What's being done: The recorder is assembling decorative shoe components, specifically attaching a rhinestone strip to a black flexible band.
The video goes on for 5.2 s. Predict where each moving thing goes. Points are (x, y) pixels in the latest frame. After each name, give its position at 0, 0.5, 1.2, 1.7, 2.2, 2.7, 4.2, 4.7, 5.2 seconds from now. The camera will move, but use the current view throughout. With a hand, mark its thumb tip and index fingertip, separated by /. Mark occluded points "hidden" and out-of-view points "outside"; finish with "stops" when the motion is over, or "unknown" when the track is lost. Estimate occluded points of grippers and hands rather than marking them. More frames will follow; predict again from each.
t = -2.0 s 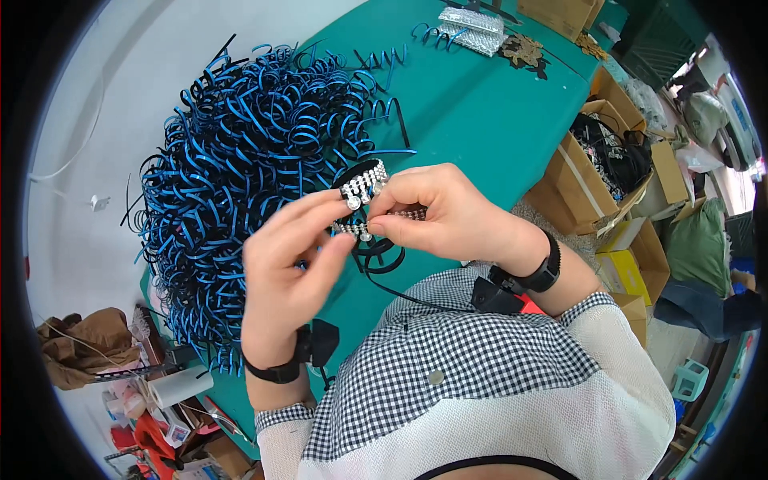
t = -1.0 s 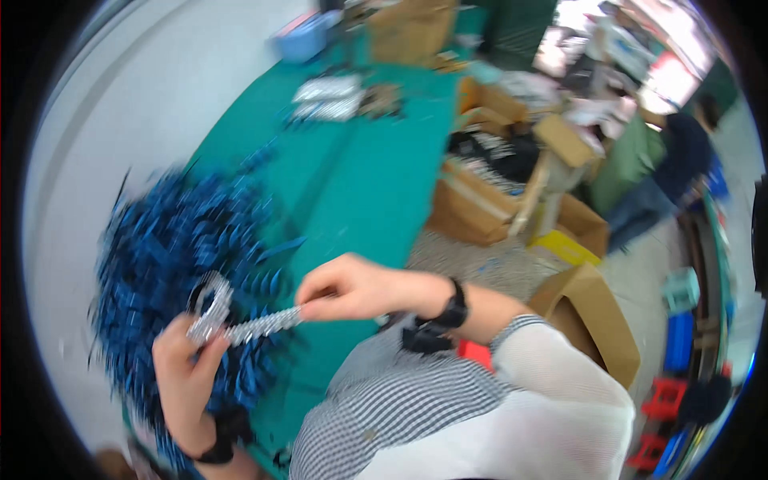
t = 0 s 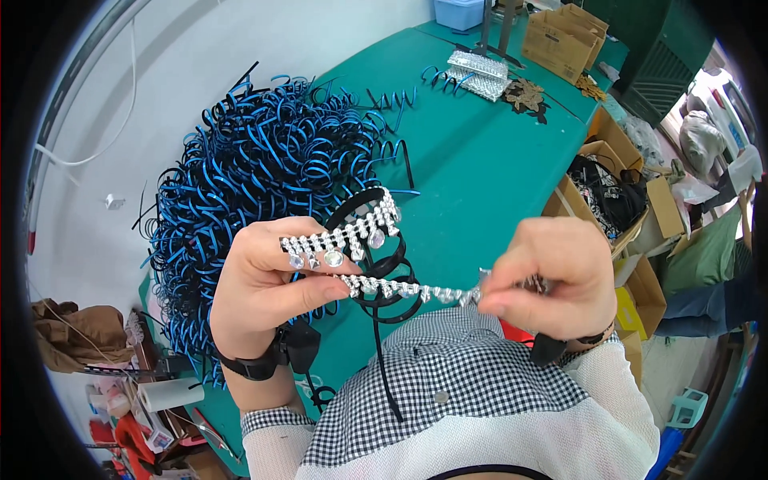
silver rhinestone strip: (408, 290) (394, 278) (395, 259) (397, 273) (403, 288) (402, 301) (404, 206) (376, 203) (376, 218)
black coiled band: (374, 250) (368, 226) (359, 248) (363, 261) (380, 280) (383, 294) (393, 216) (369, 202) (374, 226)
left hand: (347, 294)/(350, 268) (346, 252)/(357, 231) (330, 284)/(338, 252) (327, 305)/(320, 276) (324, 317)/(319, 288) (337, 299)/(326, 289) (386, 239)/(391, 220) (353, 230)/(359, 210) (381, 248)/(385, 247)
right hand: (488, 307)/(496, 293) (458, 345)/(467, 329) (493, 241)/(495, 233) (469, 244)/(475, 232) (447, 250)/(448, 246) (432, 261)/(428, 254) (399, 236)/(404, 234) (388, 245)/(390, 241) (388, 251)/(390, 246)

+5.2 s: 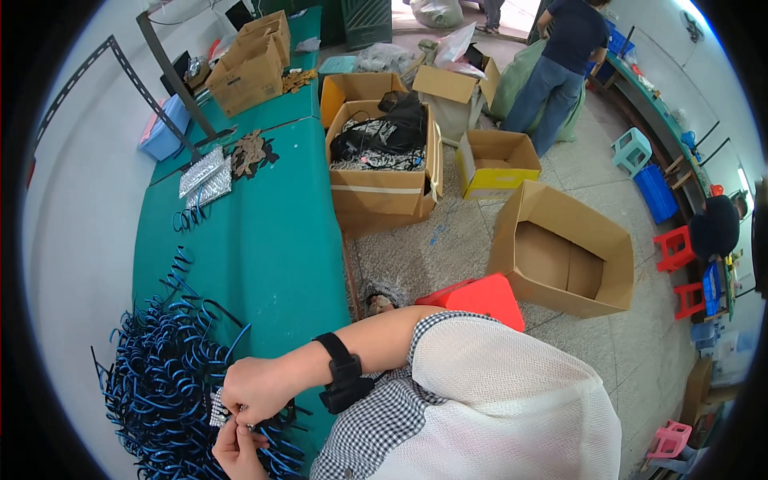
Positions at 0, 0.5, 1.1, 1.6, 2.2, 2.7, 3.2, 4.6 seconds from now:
silver rhinestone strip: (220, 410) (250, 425) (254, 452) (244, 446) (248, 456) (260, 458) (267, 462) (240, 435)
black coiled band: (224, 415) (228, 423) (224, 438) (229, 447) (237, 453) (247, 456) (249, 460) (223, 428)
left hand: (241, 425)/(246, 417) (247, 441)/(239, 432) (245, 455)/(231, 445) (247, 467)/(231, 458) outside/(245, 473) outside outside (253, 443)/(228, 431)
right hand: (249, 419)/(248, 412) (260, 419)/(251, 404) (281, 448)/(267, 444) (257, 420)/(252, 410) (241, 427)/(240, 419) (248, 433)/(245, 422) (252, 441)/(243, 432) (249, 435)/(246, 426)

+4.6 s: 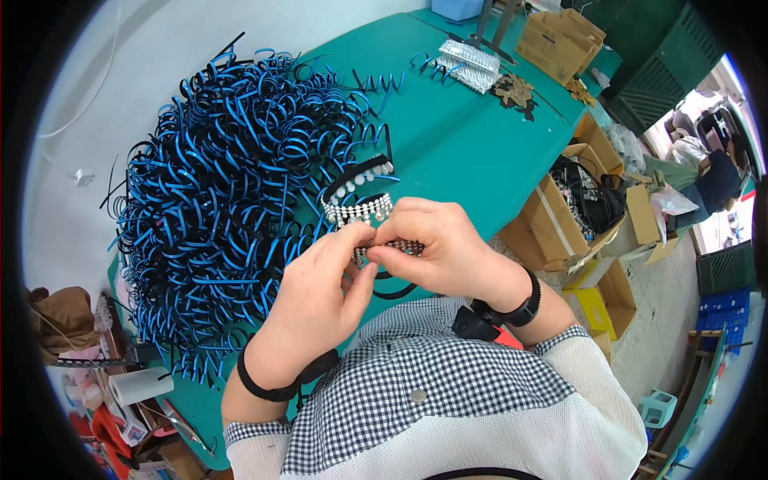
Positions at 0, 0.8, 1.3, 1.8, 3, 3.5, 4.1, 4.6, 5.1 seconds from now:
silver rhinestone strip: (370, 246) (365, 268) (370, 263) (373, 255) (417, 244) (439, 283) (460, 268) (461, 275) (447, 282)
black coiled band: (360, 222) (351, 242) (353, 236) (349, 236) (366, 204) (386, 231) (399, 242) (399, 256) (400, 269)
left hand: (369, 266)/(370, 232) (340, 264)/(343, 258) (339, 257)/(342, 247) (348, 257)/(345, 250) (362, 244)/(364, 231) (370, 267)/(377, 244) (384, 284)/(391, 259) (385, 309)/(388, 285) (378, 323)/(374, 297)
right hand: (379, 257)/(384, 248) (389, 298)/(375, 279) (393, 274)/(386, 261) (395, 262)/(392, 258) (464, 259)/(476, 262) (513, 320)/(521, 306) (543, 258)/(544, 255) (522, 242)/(521, 243) (493, 247)/(489, 247)

